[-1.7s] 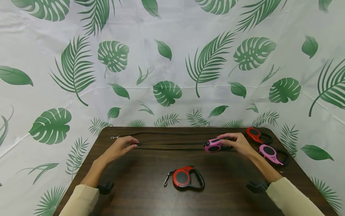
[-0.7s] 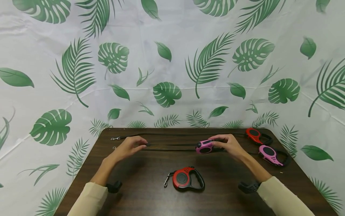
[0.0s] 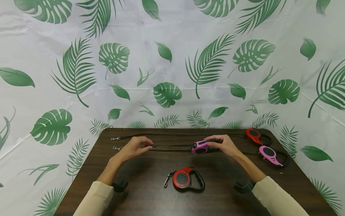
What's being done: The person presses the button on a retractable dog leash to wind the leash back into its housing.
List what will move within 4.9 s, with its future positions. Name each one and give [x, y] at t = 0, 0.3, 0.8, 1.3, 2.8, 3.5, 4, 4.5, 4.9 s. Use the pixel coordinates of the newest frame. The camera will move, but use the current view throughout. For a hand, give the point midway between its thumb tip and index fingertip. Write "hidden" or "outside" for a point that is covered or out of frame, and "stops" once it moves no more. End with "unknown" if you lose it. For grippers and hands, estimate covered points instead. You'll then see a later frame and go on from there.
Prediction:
pink retractable dog leash: [203, 148] [202, 148] [199, 148] [194, 148] [189, 151] [189, 152] [186, 157] [185, 159] [185, 160]
left hand: [153, 147] [156, 147] [160, 147] [165, 148] [176, 151] [179, 152] [179, 154] [178, 156] [178, 158]
right hand: [208, 141] [206, 142] [203, 142] [199, 143] [193, 145] [192, 145] [190, 147] [188, 150] [189, 152]

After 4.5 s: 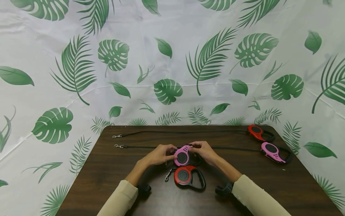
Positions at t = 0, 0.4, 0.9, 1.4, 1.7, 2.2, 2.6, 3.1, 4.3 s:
left hand: [179, 154] [179, 156] [178, 157] [176, 155] [169, 152] [156, 151] [145, 150] [130, 146] [127, 144]
right hand: [190, 147] [190, 150] [191, 152] [193, 151] [198, 151] [210, 151] [225, 150] [244, 150] [275, 155]

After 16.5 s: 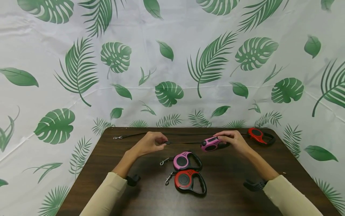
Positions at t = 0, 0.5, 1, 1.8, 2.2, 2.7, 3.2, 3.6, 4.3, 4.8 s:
pink retractable dog leash: [213, 144] [208, 144] [203, 146] [199, 147] [198, 147] [199, 147] [206, 149] [215, 150] [224, 155] [223, 155]
left hand: [168, 144] [171, 145] [176, 146] [181, 149] [184, 148] [188, 148] [197, 147] [205, 147] [213, 154] [213, 155]
right hand: [218, 136] [213, 137] [207, 138] [202, 140] [201, 140] [203, 139] [209, 140] [218, 140] [226, 146] [225, 148]

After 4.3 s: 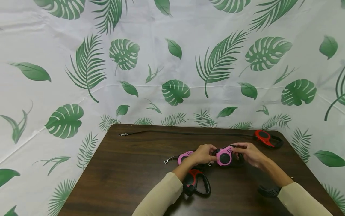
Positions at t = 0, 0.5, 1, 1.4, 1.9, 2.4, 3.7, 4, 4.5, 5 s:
red retractable dog leash: [267, 139] [267, 139] [267, 139] [267, 139] [267, 139] [267, 139] [267, 140] [268, 143] [270, 145] [271, 147]
left hand: [219, 155] [218, 156] [219, 156] [214, 151] [184, 139] [154, 135] [130, 135] [128, 135] [127, 138] [127, 140]
right hand: [232, 147] [231, 150] [231, 151] [235, 150] [246, 148] [261, 146] [266, 148] [268, 148] [271, 150] [274, 151]

